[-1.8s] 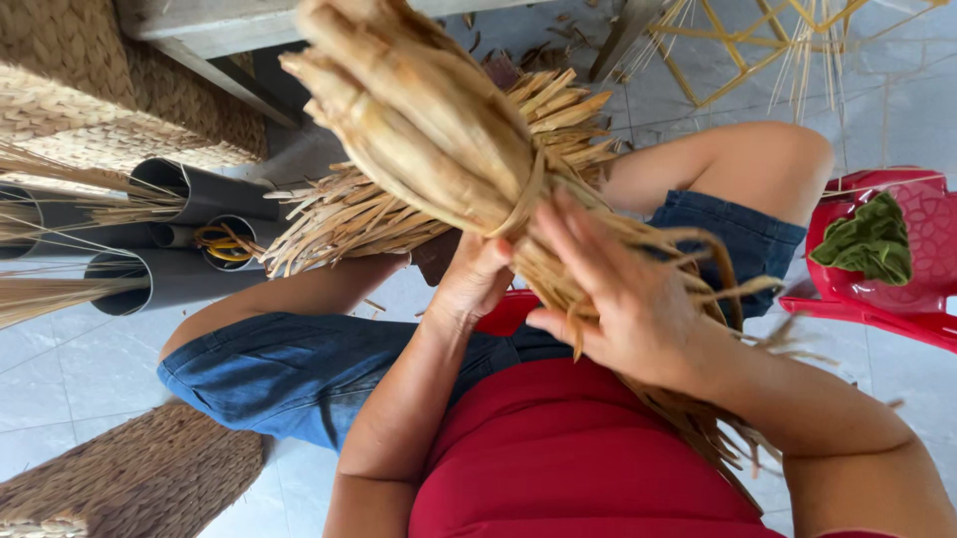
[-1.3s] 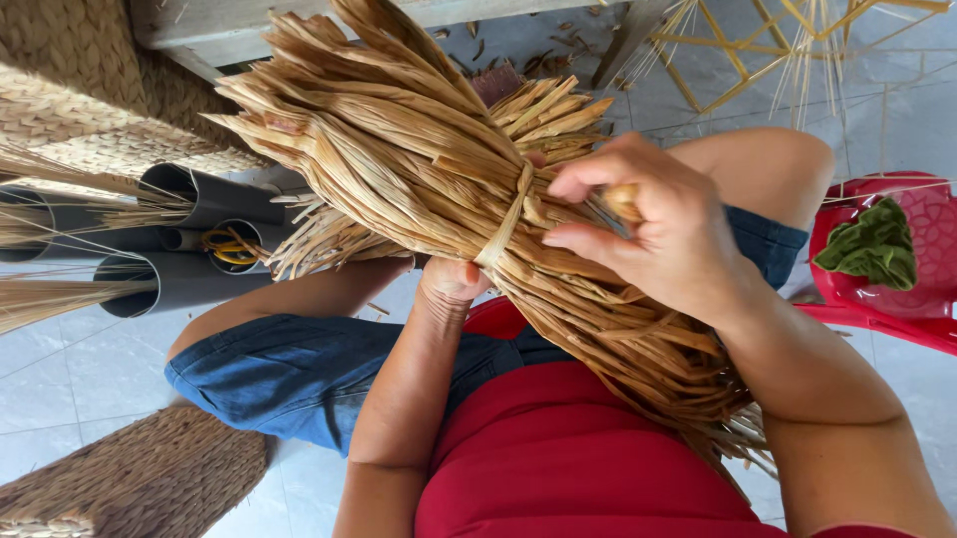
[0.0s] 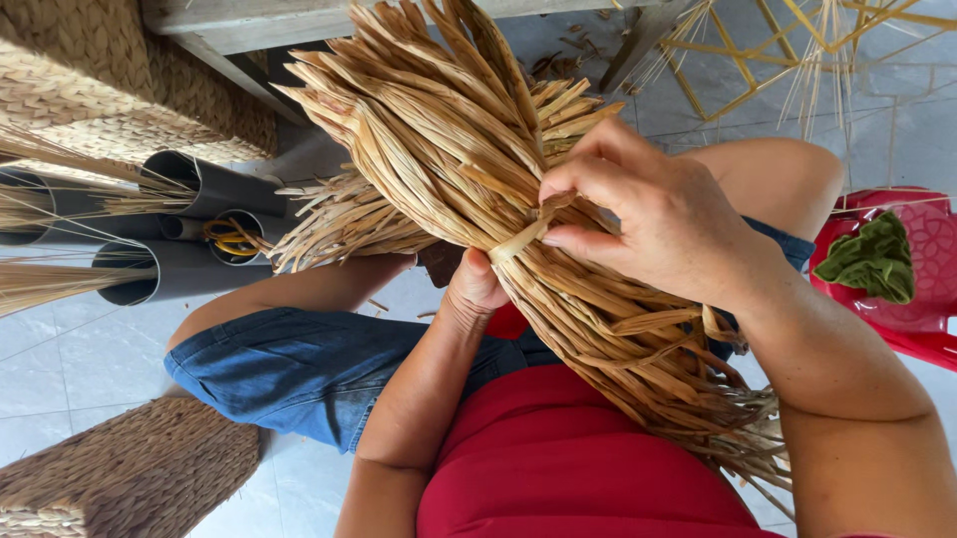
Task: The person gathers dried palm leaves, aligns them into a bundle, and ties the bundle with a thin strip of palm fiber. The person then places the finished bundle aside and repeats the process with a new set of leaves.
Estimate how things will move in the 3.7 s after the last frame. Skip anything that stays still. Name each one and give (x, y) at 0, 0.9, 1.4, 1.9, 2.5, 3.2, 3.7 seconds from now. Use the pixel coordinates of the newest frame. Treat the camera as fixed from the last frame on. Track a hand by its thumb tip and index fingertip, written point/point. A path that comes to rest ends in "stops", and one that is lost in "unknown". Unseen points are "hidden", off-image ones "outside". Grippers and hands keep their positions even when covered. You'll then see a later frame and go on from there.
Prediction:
tied bundle of dried palm leaves: (516, 224) (516, 224) (515, 224) (515, 223) (516, 225) (237, 178) (438, 31)
thin palm fiber strip: (531, 235) (551, 220) (539, 226) (566, 194) (530, 234) hidden hidden
left hand: (470, 256)/(535, 208) (459, 257)/(529, 202) (459, 254)/(536, 203) (462, 259)/(564, 191) (496, 277)/(551, 213) outside unknown
right hand: (553, 240)/(557, 200) (586, 187)/(590, 174) (578, 241)/(588, 195) (652, 114)/(668, 84) (544, 210)/(556, 196) outside (399, 89)/(382, 66)

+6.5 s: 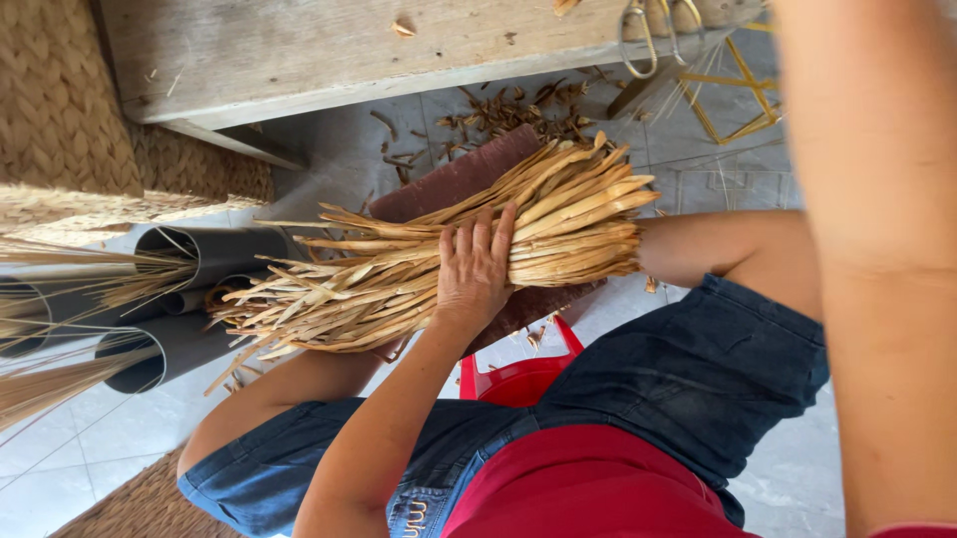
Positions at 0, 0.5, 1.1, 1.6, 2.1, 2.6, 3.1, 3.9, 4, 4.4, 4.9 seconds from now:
loose bundle of dried palm leaves: (449, 262) (396, 243) (439, 267) (502, 277) (574, 265) (604, 256) (527, 251) (511, 256) (512, 255) (509, 257) (492, 268)
left hand: (510, 284)/(507, 201) (510, 270)/(508, 202) (522, 291)/(504, 194) (520, 298)/(502, 189) (508, 296)/(508, 203) (521, 291)/(512, 203) (496, 181)/(481, 184) (502, 172)/(479, 203) stops

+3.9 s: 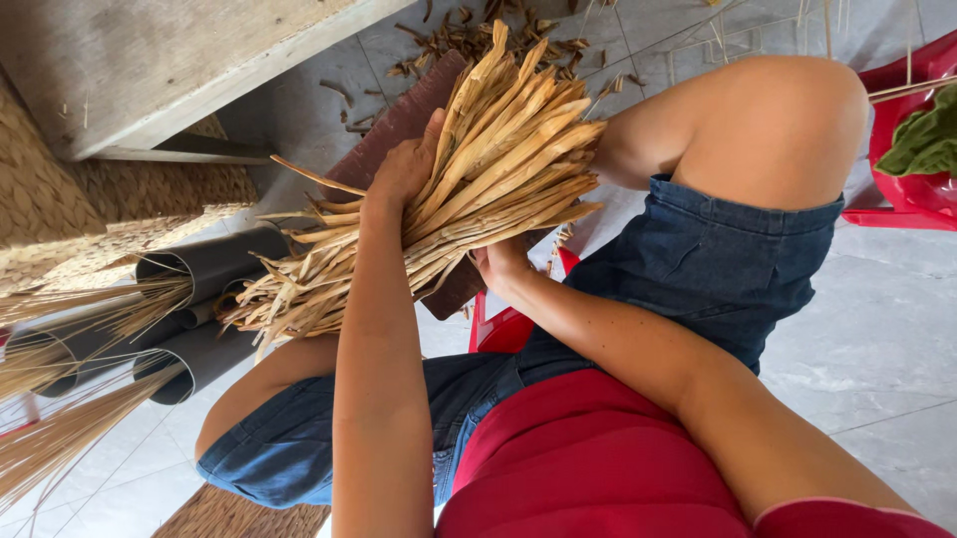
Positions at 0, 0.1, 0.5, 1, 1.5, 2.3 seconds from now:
left hand: (438, 113)/(435, 152) (439, 112)/(436, 156) (439, 111)/(437, 161) (444, 110)/(441, 153) (443, 112)/(448, 159) (452, 123)/(459, 153)
right hand: (482, 202)/(479, 201) (484, 203)/(479, 202) (482, 199)/(467, 195) (485, 194)/(473, 187) (486, 191)/(472, 181) (485, 198)/(456, 186)

